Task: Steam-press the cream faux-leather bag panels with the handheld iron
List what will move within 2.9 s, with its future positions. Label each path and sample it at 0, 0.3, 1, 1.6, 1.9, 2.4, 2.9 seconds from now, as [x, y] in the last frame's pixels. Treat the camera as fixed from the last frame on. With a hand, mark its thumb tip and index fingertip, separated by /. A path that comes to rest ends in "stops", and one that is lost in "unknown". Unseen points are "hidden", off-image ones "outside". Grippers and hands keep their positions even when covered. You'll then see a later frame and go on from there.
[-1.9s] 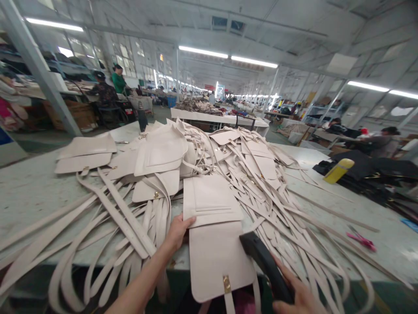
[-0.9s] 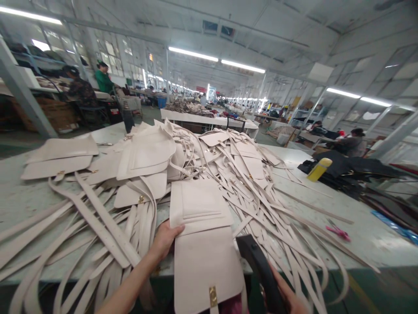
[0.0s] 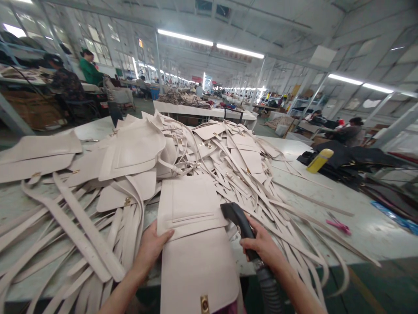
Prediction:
black handheld iron with hose: [243, 227] [245, 243] [243, 239] [235, 219] [232, 216] [242, 236] [236, 225]
left hand: [173, 230]/[167, 218] [201, 218]/[204, 217] [211, 219]/[214, 215] [205, 230]/[203, 208] [204, 231]/[203, 208] [208, 236]/[208, 241] [209, 237]/[209, 243]
right hand: [243, 243]/[242, 213] [252, 272]/[248, 232] [251, 269]/[242, 227] [243, 238]/[228, 211] [237, 234]/[228, 207] [257, 261]/[239, 224] [250, 244]/[228, 215]

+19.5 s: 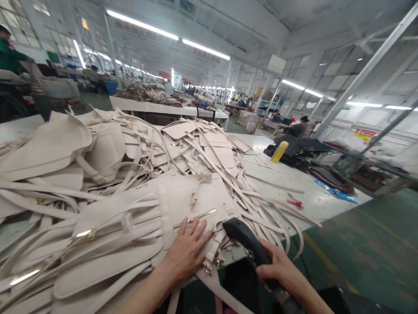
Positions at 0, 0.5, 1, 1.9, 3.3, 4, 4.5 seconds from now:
black handheld iron with hose: [251, 244] [258, 230] [230, 224] [177, 221] [230, 183] [220, 183] [208, 187]
cream bag panel with zipper and straps: [171, 220] [169, 220] [165, 225] [154, 226] [167, 229] [171, 220] [162, 226]
left hand: [201, 253]/[213, 232] [201, 245]/[210, 228] [187, 258]/[200, 245] [139, 265]/[152, 253] [158, 249]/[167, 239] [188, 235]/[194, 222] [179, 232]/[188, 219]
right hand: [260, 272]/[249, 236] [265, 254]/[256, 222] [239, 250]/[225, 217] [186, 244]/[173, 210] [228, 195]/[230, 171] [217, 192]/[222, 176] [207, 198]/[209, 180]

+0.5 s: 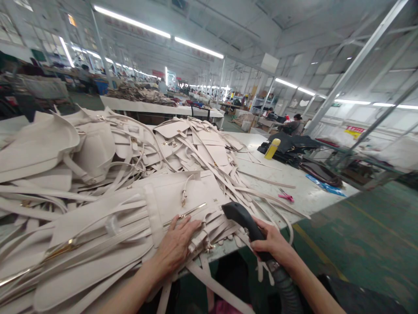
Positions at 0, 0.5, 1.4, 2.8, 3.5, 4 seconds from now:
black handheld iron with hose: [247, 223] [219, 218] [166, 217] [219, 179] [211, 181] [200, 185]
cream bag panel with zipper and straps: [160, 218] [155, 222] [144, 224] [156, 226] [162, 218] [153, 224]
left hand: [192, 241]/[201, 224] [178, 254]/[190, 241] [129, 262]/[142, 250] [148, 246]/[157, 236] [180, 232]/[185, 219] [170, 229]/[179, 216]
right hand: [253, 245]/[245, 216] [227, 243]/[214, 212] [174, 239]/[162, 208] [216, 191]/[220, 168] [208, 189]/[213, 174] [199, 195]/[201, 178]

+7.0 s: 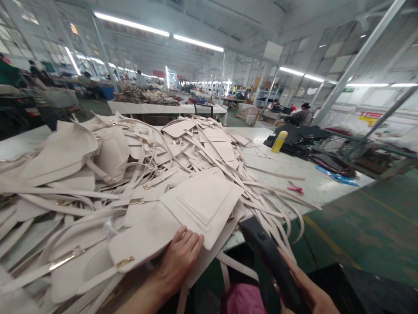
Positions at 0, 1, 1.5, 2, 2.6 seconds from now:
black handheld iron with hose: [269, 256] [223, 272] [241, 257] [219, 266] [210, 248]
cream bag panel with pockets and clasp: [178, 216] [172, 225] [172, 224] [176, 222] [171, 224]
left hand: [196, 246]/[204, 241] [187, 246]/[193, 248] [189, 269]/[197, 255] [195, 231]/[198, 234] [187, 244]/[188, 247]
right hand: [283, 300]/[275, 252] outside/[220, 260] [253, 300]/[239, 246] [233, 305]/[224, 262] [230, 279]/[211, 234]

